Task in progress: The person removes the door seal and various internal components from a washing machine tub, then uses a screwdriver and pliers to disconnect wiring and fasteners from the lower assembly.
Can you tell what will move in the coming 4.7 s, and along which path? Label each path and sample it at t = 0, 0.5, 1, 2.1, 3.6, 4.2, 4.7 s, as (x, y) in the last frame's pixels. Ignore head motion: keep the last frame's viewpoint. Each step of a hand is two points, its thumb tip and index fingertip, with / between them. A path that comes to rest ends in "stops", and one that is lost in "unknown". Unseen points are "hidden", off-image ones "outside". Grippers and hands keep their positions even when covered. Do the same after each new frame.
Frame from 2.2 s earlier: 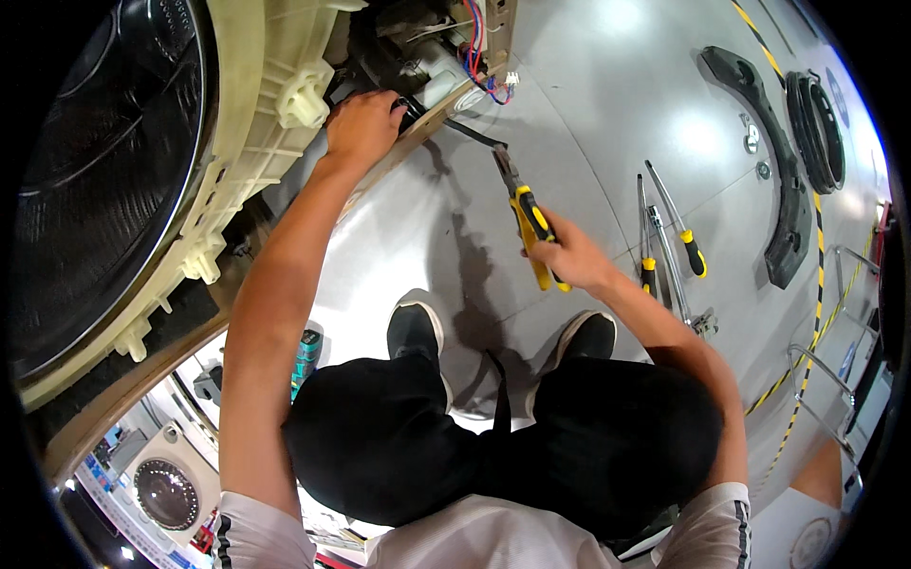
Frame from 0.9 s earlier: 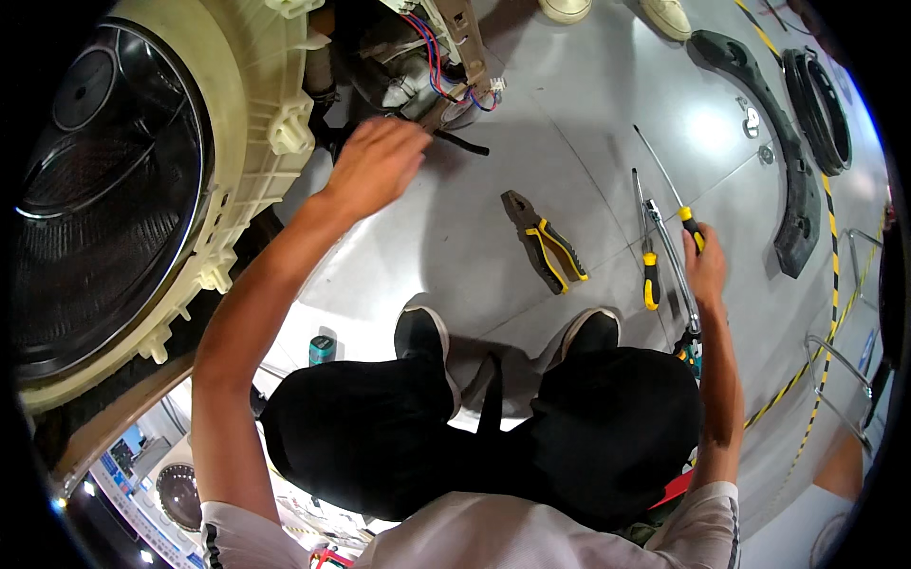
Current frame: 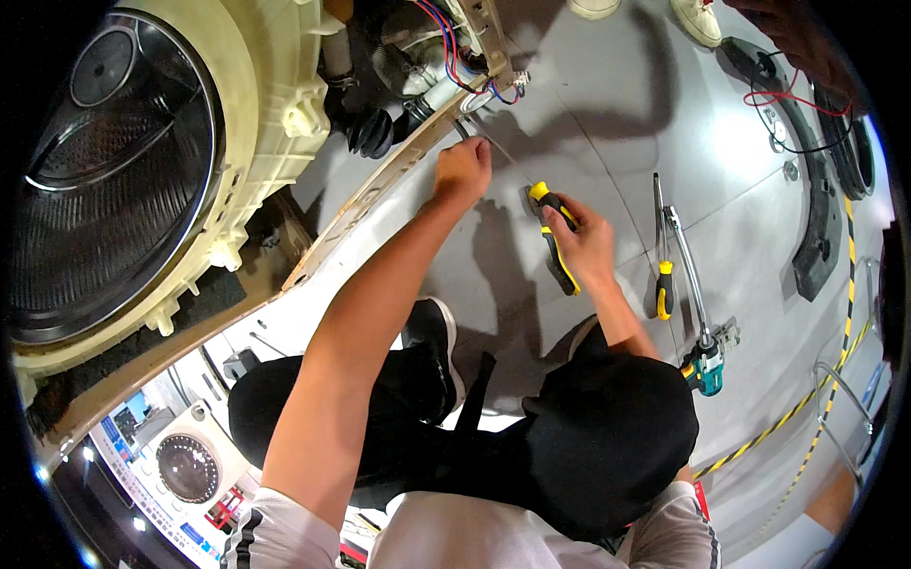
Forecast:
long yellow and black screwdriver: (535, 189) (524, 191) (526, 194) (519, 194) (517, 199) stops
left hand: (487, 143)/(482, 148) (498, 146)/(498, 156) (500, 147)/(502, 153) (497, 140)/(504, 144) (505, 136)/(513, 144) (511, 136)/(516, 144) (513, 139)/(517, 145)
right hand: (552, 210)/(558, 200) (542, 219)/(550, 201) (542, 222)/(545, 207) (537, 219)/(547, 213) (573, 221)/(548, 230) (569, 219)/(555, 219) (575, 219)/(554, 222)

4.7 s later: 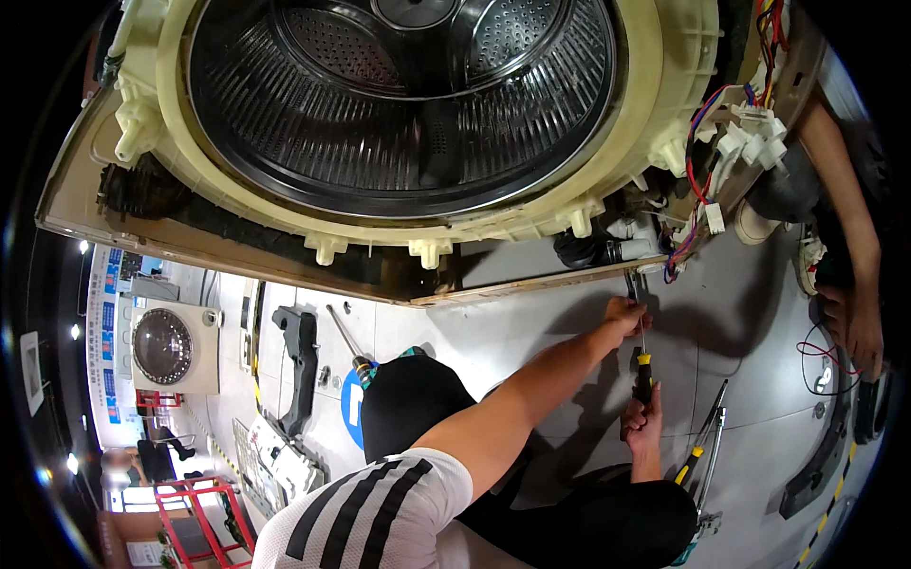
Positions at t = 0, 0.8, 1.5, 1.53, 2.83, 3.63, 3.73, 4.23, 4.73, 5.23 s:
left hand: (643, 305)/(643, 310) (639, 303)/(639, 310) (641, 301)/(641, 310) (642, 301)/(642, 310) (636, 294)/(642, 305) (636, 286)/(636, 292) (637, 290)/(636, 291) (630, 283)/(630, 281) stops
right hand: (656, 386)/(640, 381) (652, 387)/(647, 379) (654, 389)/(642, 387) (656, 389)/(647, 386) (656, 387)/(645, 384) (641, 383)/(647, 374) (640, 382)/(642, 374) (641, 381)/(644, 374) (640, 380)/(647, 372) (645, 378)/(656, 372)

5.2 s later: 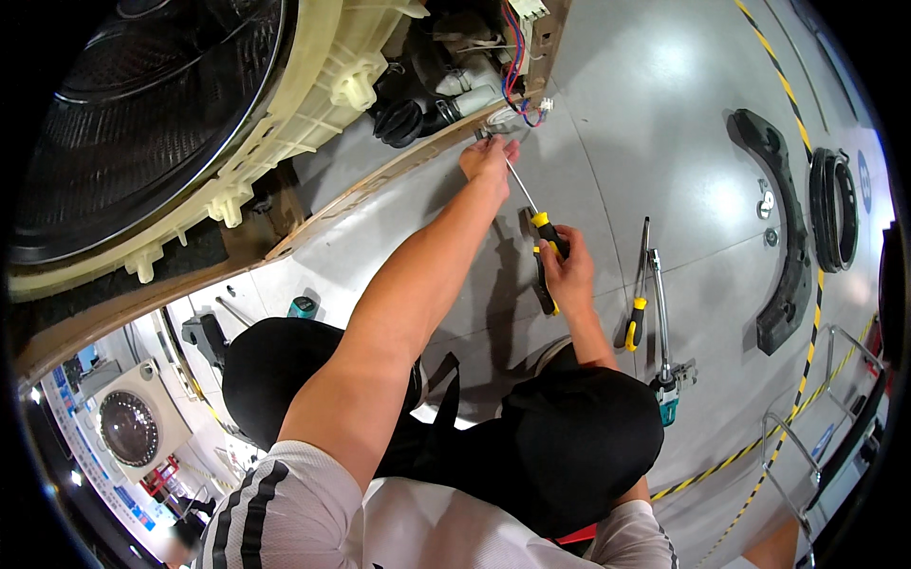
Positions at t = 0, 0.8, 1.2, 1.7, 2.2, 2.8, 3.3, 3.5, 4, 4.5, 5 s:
long yellow and black screwdriver: (539, 218) (533, 218) (545, 216) (548, 216) (547, 216) (543, 234) (579, 214) (568, 204) (563, 194) (563, 196) (575, 194)
left hand: (500, 137)/(498, 138) (490, 130)/(490, 136) (485, 126)/(495, 134) (494, 130)/(500, 133) (493, 128)/(499, 132) (496, 135)/(503, 139) (494, 119)/(492, 114) (509, 133)/(511, 125) (525, 139)/(525, 146) (530, 139)/(531, 146) (533, 138)/(533, 142)
right hand: (546, 241)/(558, 230) (551, 239)/(541, 235) (550, 241)/(557, 224) (572, 232)/(563, 235) (558, 233)/(555, 227) (547, 263)/(561, 243) (580, 240)/(586, 228) (572, 228)/(577, 218) (568, 217)/(573, 208) (567, 218)/(570, 208) (601, 209)/(578, 208)

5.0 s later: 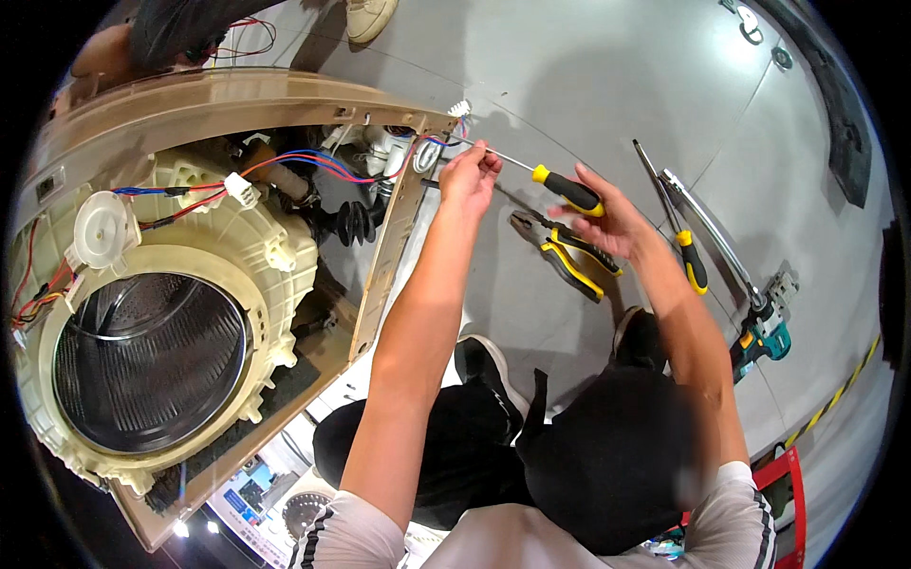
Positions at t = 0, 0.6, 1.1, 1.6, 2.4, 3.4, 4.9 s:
long yellow and black screwdriver: (539, 174) (537, 183) (542, 173) (546, 169) (548, 168) (545, 177) (547, 193)
right hand: (573, 171)/(556, 183) (568, 194)/(570, 179) (577, 196)/(570, 196) (575, 192)/(582, 176) (583, 188)/(585, 180) (562, 198)/(568, 170) (559, 201)/(564, 200)

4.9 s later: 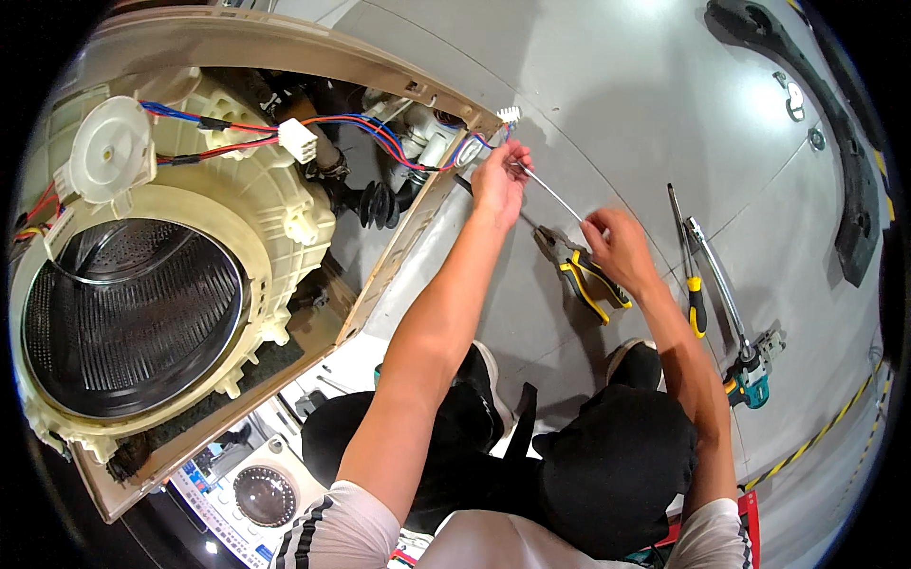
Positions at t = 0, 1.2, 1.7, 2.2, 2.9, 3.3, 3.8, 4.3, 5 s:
long yellow and black screwdriver: (576, 216) (628, 524) outside outside outside hidden hidden hidden hidden
left hand: (507, 146)/(516, 144) (589, 417)/(596, 408) (451, 491)/(474, 469) outside outside unknown
right hand: (587, 226)/(591, 226) (638, 541)/(644, 535) outside outside outside unknown

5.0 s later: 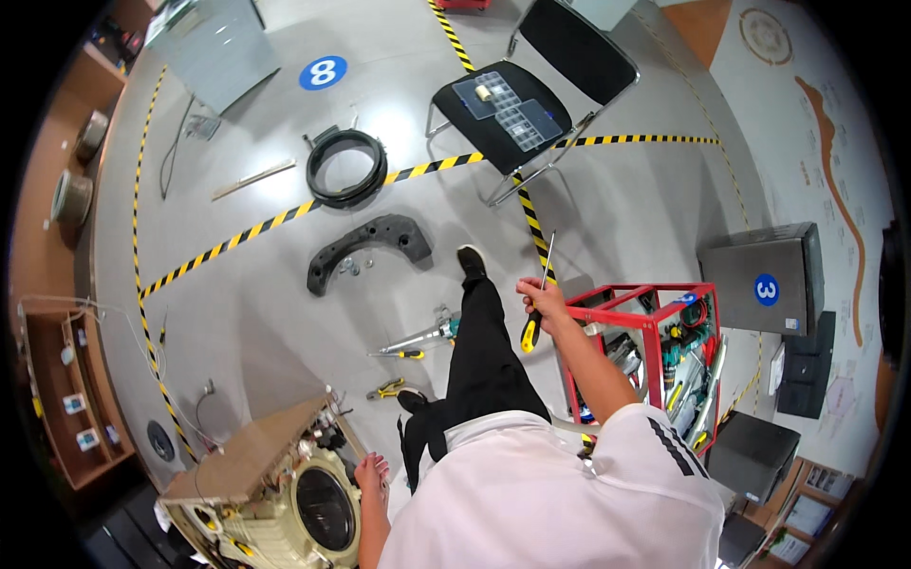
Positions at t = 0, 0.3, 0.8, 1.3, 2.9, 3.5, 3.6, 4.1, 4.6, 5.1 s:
long yellow and black screwdriver: (539, 300) (550, 213) (552, 165) (542, 149) (534, 231) (448, 294) (425, 298) (397, 297) (371, 297) (347, 296)
left hand: (372, 454)/(375, 454) (395, 406)/(399, 411) (410, 319)/(412, 328) (422, 317)/(424, 327) (443, 412)/(449, 412) (462, 504)/(466, 499) (469, 498)/(471, 493) (450, 472)/(453, 466) outside unknown
right hand: (519, 284)/(521, 283) (538, 200)/(538, 201) (541, 160)/(543, 163) (534, 152)/(537, 153) (521, 228)/(529, 237) (423, 300)/(439, 302) (405, 307)/(421, 307) (378, 297)/(392, 297) (352, 282)/(362, 276) (369, 304)/(377, 294)

